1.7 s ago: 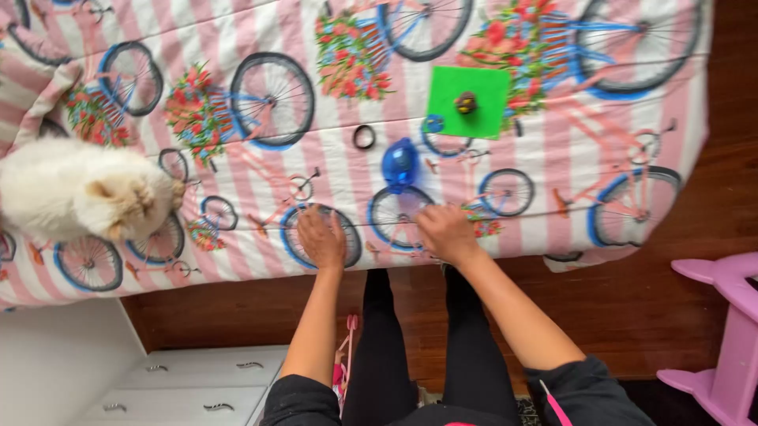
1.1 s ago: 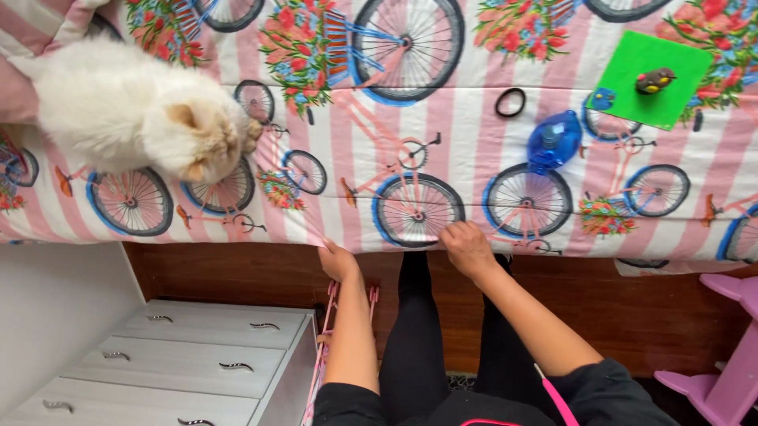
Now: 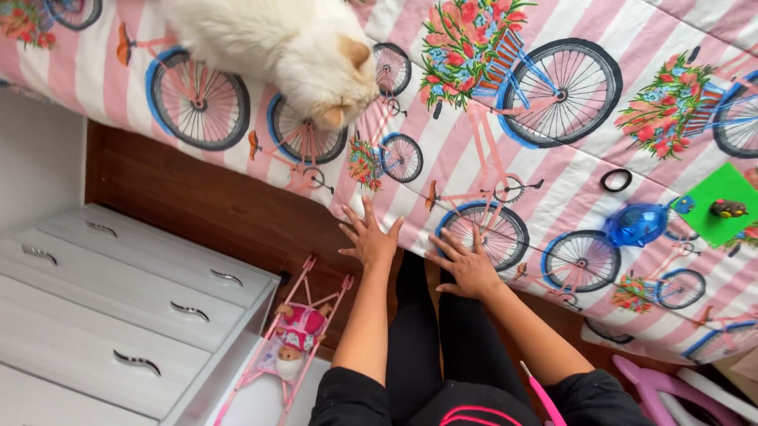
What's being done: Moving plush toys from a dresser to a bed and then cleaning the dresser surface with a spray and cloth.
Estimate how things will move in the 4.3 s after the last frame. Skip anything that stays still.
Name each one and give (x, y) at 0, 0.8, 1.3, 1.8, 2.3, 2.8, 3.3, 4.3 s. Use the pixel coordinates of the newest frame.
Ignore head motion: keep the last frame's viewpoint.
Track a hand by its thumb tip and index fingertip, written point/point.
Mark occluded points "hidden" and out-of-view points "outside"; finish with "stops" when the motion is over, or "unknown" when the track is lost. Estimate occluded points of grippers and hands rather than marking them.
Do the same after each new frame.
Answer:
left hand: (404, 221)/(364, 196) (373, 311)/(370, 301) (337, 421)/(326, 399) outside outside outside outside outside
right hand: (436, 289)/(425, 248) (418, 314)/(416, 295) (370, 372)/(360, 358) outside outside outside outside outside

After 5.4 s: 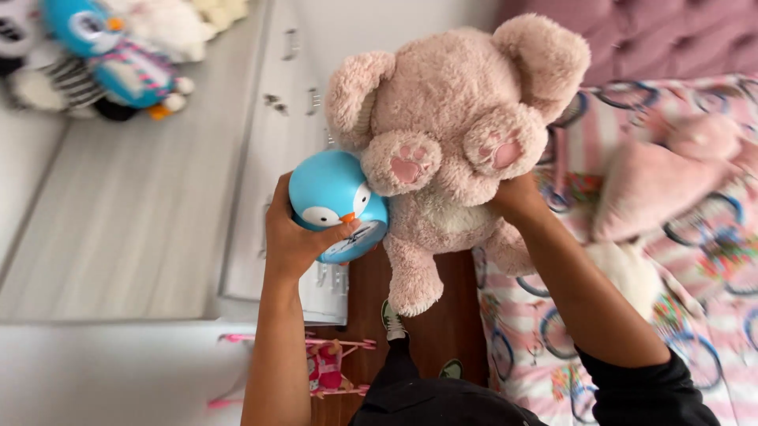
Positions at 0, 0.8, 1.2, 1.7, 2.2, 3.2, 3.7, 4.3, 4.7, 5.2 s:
blue penguin alarm clock: (336, 207) (572, 372) outside outside outside outside outside outside stops
pink plush elephant: (448, 154) outside outside outside outside outside stops
left hand: (357, 223)/(319, 177) (591, 409)/(603, 353) outside outside outside outside outside outside outside (521, 412)/(517, 400)
right hand: (453, 225)/(461, 200) outside outside outside outside outside outside outside outside outside

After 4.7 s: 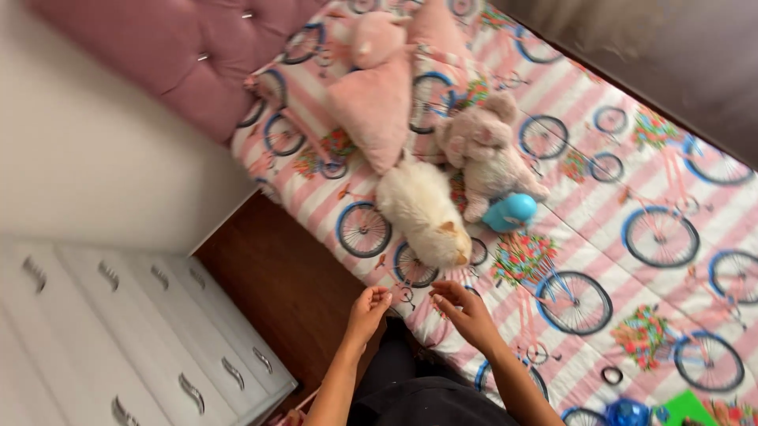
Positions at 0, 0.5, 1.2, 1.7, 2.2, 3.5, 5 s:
blue toy penguin with scarf: hidden outside outside outside outside outside (174, 360)
left hand: (390, 296)/(389, 291) (242, 390)/(243, 379) outside outside outside outside outside/(1, 386)
right hand: (438, 300)/(434, 286) (280, 377)/(274, 364) outside outside outside outside (133, 400)/(143, 352)

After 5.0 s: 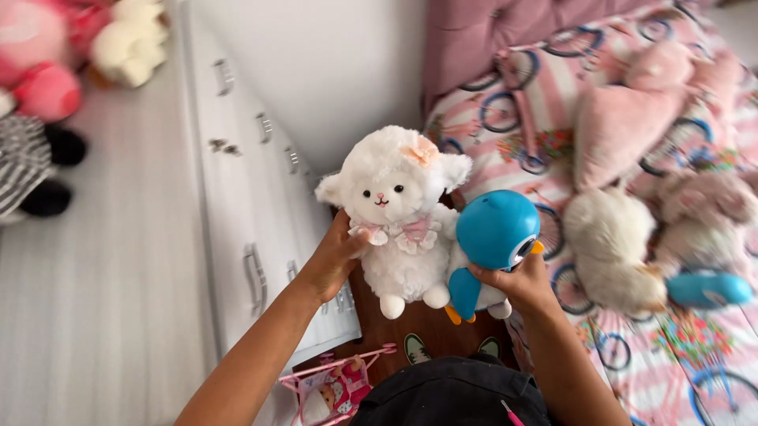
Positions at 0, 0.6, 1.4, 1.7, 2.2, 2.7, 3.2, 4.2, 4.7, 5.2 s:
blue toy penguin with scarf: (491, 254) (695, 342) (667, 262) (663, 243) outside (757, 345) (730, 348) (732, 351) (732, 351) hidden
white plush lamb: (397, 219) (612, 292) (576, 185) (565, 172) stops
left hand: (366, 236)/(366, 201) (623, 314)/(595, 276) (571, 193)/(560, 175) (566, 185)/(548, 168) (561, 194)/(536, 176) (605, 239)/(585, 219) (628, 260)/(615, 247) (637, 277)/(633, 275) (593, 266)/(594, 266) (444, 265)/(444, 262)
right hand: (474, 269)/(488, 234) (679, 347)/(707, 306) (648, 260)/(664, 256) (646, 239)/(663, 239) (737, 274)/outside (746, 332)/outside (750, 341)/(740, 369) (710, 374)/(699, 373) (721, 319)/(708, 309) (539, 259)/(525, 252)

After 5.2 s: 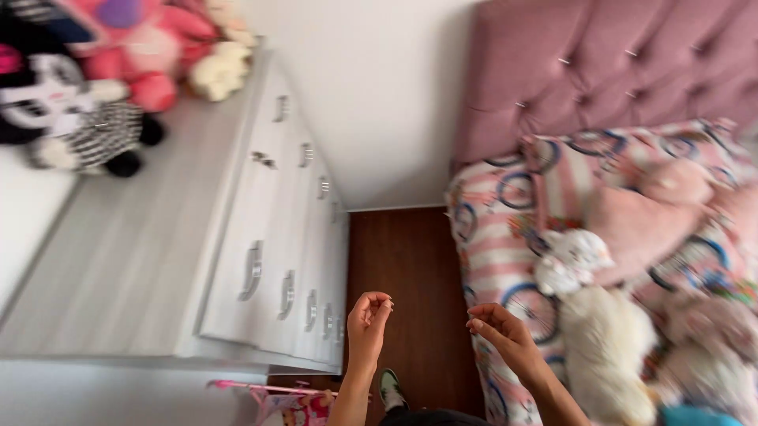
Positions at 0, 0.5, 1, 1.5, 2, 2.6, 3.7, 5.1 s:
cream plush capybara: (220, 71) (220, 71) (220, 71) (220, 71) (223, 61) (210, 63) (299, 79) (544, 383)
small cream plush bunny: (229, 20) (229, 20) (229, 20) (229, 20) (229, 20) (229, 9) (367, 98) outside
left hand: (388, 301)/(390, 299) (235, 263)/(236, 260) (250, 186)/(250, 183) (237, 64)/(231, 56) (230, 58)/(203, 36) (219, 48)/(203, 48) (306, 74)/(295, 65) (540, 406)/(563, 375)
right hand: (478, 322)/(471, 314) (336, 257)/(332, 253) (289, 169)/(286, 168) (311, 88)/(308, 93) (284, 57)/(282, 62) (228, 25)/(239, 1) (350, 104)/(370, 87) outside

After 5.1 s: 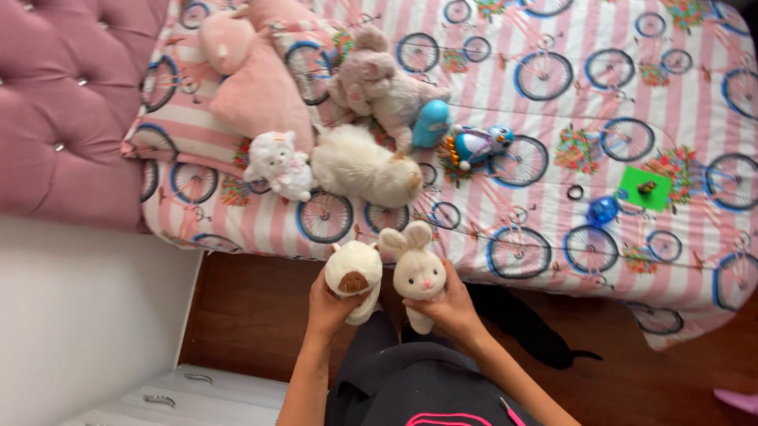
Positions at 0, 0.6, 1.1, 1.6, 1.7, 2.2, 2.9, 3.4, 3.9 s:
cream plush capybara: (354, 278) (422, 193) (412, 173) (418, 186) (427, 177) (511, 93) (522, 92) stops
small cream plush bunny: (418, 275) (533, 220) (524, 140) (489, 105) (491, 98) stops
left hand: (370, 292)/(350, 258) (428, 211)/(419, 183) (418, 186)/(405, 171) (431, 198)/(409, 182) (438, 193)/(414, 178) (514, 105)/(495, 95) (490, 128)/(483, 129) (488, 127)/(481, 127) (450, 154)/(441, 152)
right hand: (405, 304)/(422, 261) (519, 228)/(536, 219) (521, 137)/(521, 141) (484, 97)/(489, 109) (484, 98)/(490, 106) (505, 121)/(509, 103) (517, 100)/(532, 102) (511, 129)/(513, 126) (485, 134)/(480, 132)

